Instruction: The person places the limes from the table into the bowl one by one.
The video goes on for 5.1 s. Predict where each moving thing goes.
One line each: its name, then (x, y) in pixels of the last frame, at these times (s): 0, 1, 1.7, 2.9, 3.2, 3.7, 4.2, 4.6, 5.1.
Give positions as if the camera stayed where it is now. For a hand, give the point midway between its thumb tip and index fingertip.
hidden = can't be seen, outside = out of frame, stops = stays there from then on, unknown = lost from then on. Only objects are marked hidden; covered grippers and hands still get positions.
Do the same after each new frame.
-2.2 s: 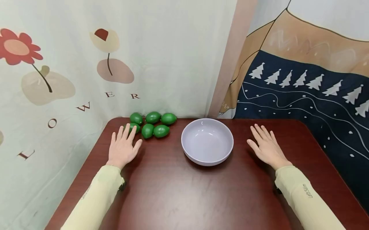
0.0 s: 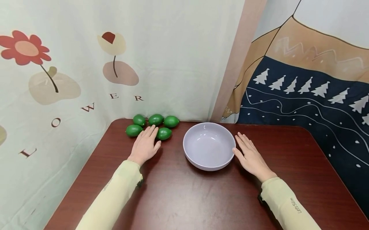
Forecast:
left hand: (153, 134) (159, 133) (159, 134) (162, 136) (162, 135) (162, 135) stops

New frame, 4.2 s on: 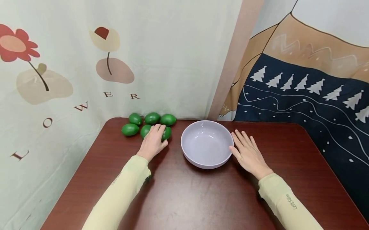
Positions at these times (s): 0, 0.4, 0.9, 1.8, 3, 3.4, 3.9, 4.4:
green lime: (165, 133) (165, 132) (167, 131) (173, 129) (182, 130) (185, 131) (190, 134) (194, 136)
left hand: (160, 133) (160, 133) (161, 132) (167, 129) (176, 131) (179, 132) (185, 135) (189, 138)

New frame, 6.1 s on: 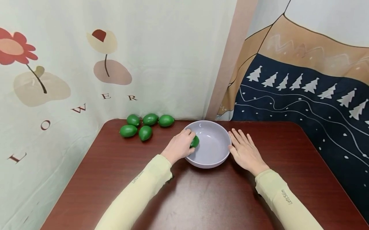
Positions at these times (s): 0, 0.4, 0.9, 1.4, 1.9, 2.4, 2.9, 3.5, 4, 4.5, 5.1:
green lime: (194, 141) (193, 142) (194, 143) (193, 143) (193, 144) (194, 149) stops
left hand: (189, 143) (188, 144) (189, 143) (189, 143) (190, 144) (187, 142) (180, 139) (170, 136) (161, 135) (152, 133) (147, 133)

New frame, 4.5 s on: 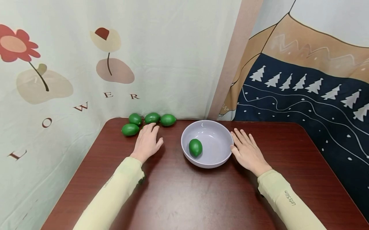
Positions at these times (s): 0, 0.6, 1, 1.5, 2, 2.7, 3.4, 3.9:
green lime: (147, 131) (147, 131) (147, 131) (148, 131) (150, 132) (154, 132) (159, 129) (162, 128)
left hand: (154, 132) (149, 132) (147, 132) (147, 132) (148, 133) (151, 132) (156, 129) (159, 128)

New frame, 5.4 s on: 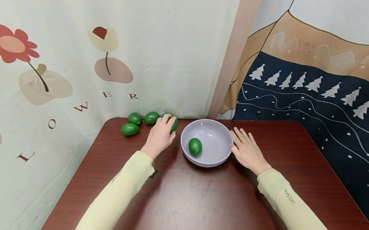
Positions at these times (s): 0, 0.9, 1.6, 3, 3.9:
green lime: (172, 124) (178, 124) (183, 124) (195, 125) (198, 127)
left hand: (169, 125) (175, 124) (181, 125) (192, 126) (196, 129)

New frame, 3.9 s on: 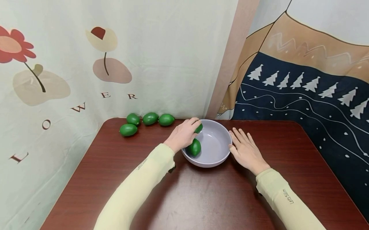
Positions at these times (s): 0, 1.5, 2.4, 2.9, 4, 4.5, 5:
green lime: (197, 128) (201, 133) (198, 136) (198, 138) stops
left hand: (194, 129) (198, 134) (196, 136) (195, 136) (178, 127) (171, 128) (161, 128)

